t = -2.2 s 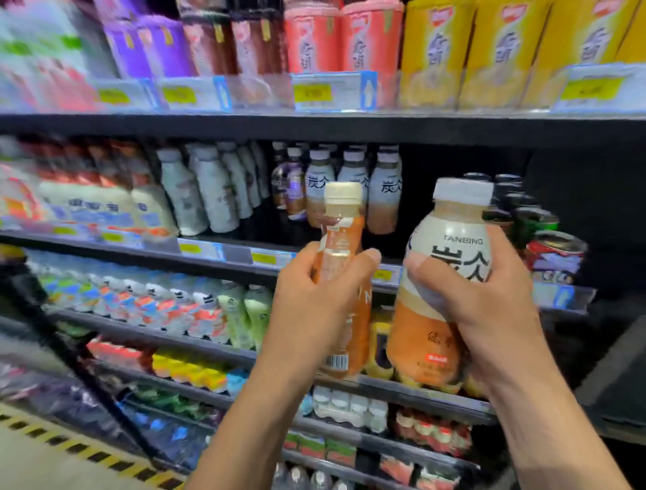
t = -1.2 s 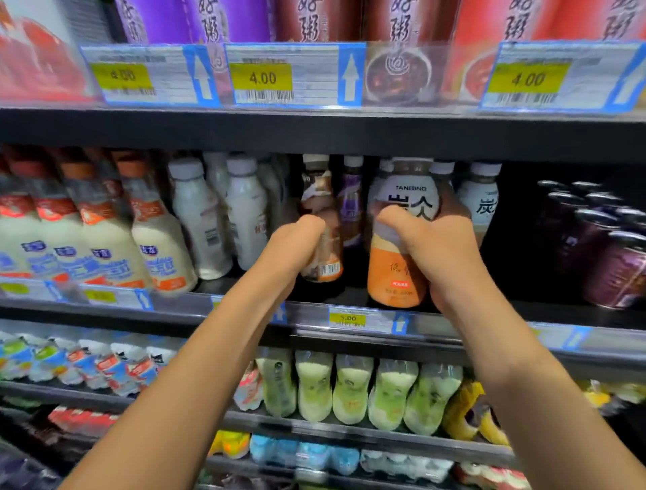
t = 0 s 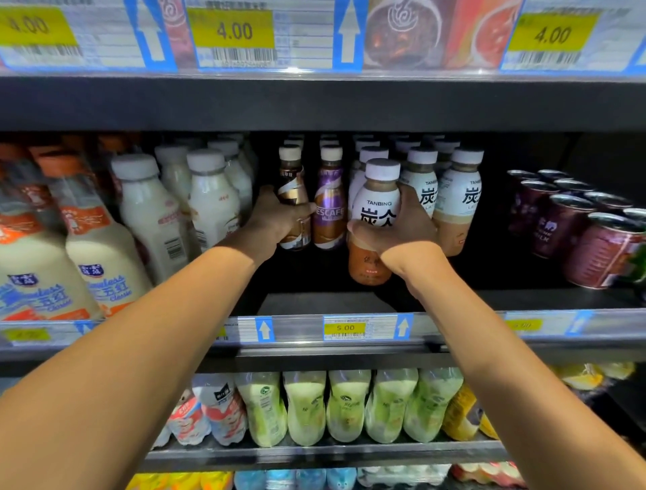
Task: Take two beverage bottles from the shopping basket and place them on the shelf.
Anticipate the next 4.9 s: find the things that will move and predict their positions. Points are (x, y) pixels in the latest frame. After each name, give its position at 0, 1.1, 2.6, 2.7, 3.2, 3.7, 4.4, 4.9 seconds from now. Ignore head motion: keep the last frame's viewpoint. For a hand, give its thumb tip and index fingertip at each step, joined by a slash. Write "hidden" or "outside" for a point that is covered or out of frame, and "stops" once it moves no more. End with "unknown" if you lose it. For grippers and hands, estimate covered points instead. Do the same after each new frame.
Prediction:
left hand: (324, 205)/(294, 196) (325, 214)/(309, 210) outside outside outside outside outside outside
right hand: (350, 220)/(381, 192) (351, 217)/(398, 192) outside outside outside outside outside outside

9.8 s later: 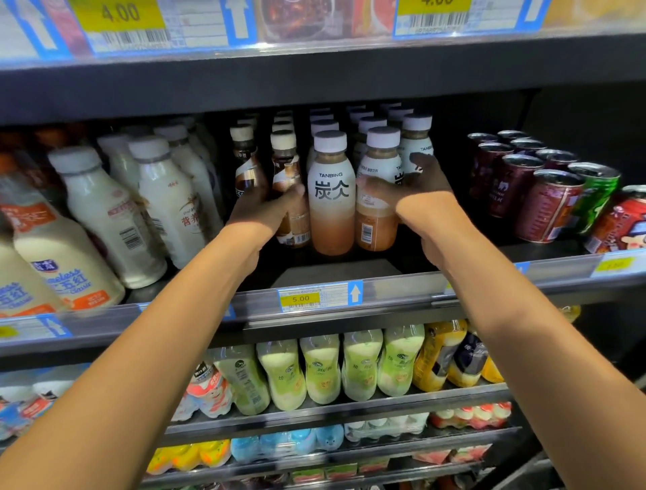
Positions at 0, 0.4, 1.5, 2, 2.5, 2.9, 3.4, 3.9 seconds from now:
left hand: (301, 187)/(294, 191) (404, 238)/(365, 278) outside outside outside outside outside outside
right hand: (355, 179)/(387, 162) (447, 242)/(464, 275) outside outside outside outside outside outside

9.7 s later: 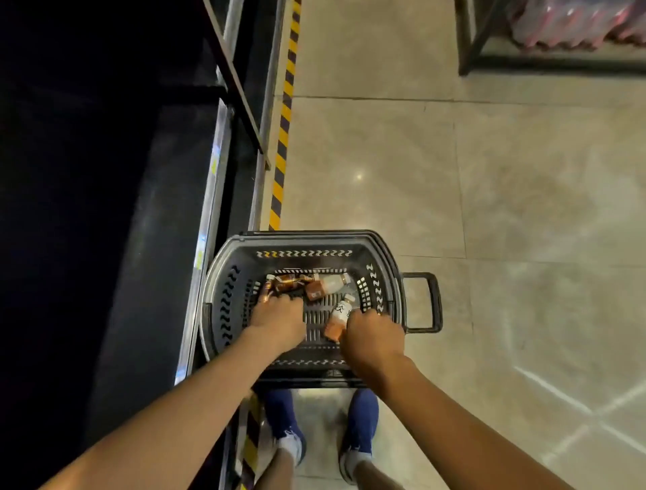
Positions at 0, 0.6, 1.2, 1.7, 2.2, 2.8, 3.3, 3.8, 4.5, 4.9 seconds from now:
brown Nescafe coffee bottle: (292, 283) (300, 279) (298, 291) (242, 298) hidden hidden hidden hidden hidden hidden
white and orange Tanbing bottle: (326, 287) (326, 282) (329, 299) (323, 306) hidden hidden hidden hidden hidden hidden
left hand: (303, 317)/(299, 309) (300, 293)/(294, 277) (309, 294)/(295, 292) (269, 274)/(261, 273) unknown
right hand: (351, 332)/(355, 326) (314, 270)/(324, 290) (317, 287)/(330, 289) (286, 279)/(313, 273) unknown

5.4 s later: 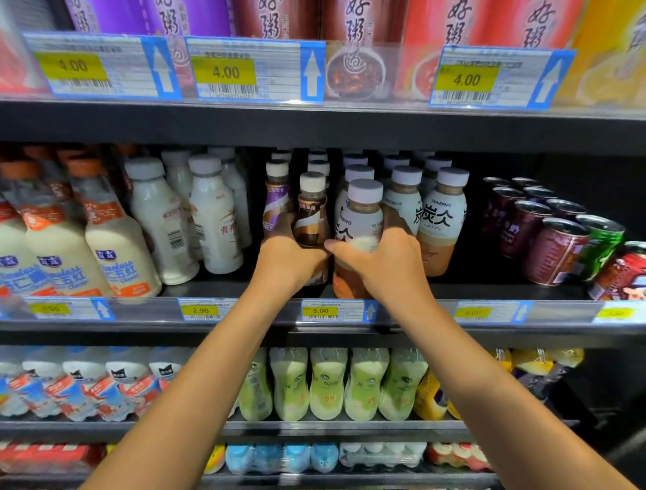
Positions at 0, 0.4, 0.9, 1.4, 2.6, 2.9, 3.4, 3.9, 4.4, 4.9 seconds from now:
brown Nescafe coffee bottle: (312, 229) (311, 228) (334, 240) hidden hidden hidden hidden hidden hidden hidden
white and orange Tanbing bottle: (357, 240) (358, 238) (377, 246) hidden hidden hidden hidden hidden hidden hidden
left hand: (328, 244)/(305, 220) (326, 242)/(309, 222) (460, 332)/(439, 344) outside outside outside outside outside outside outside
right hand: (328, 237)/(363, 241) (325, 236)/(364, 243) (498, 343)/(495, 358) outside outside outside outside outside outside outside

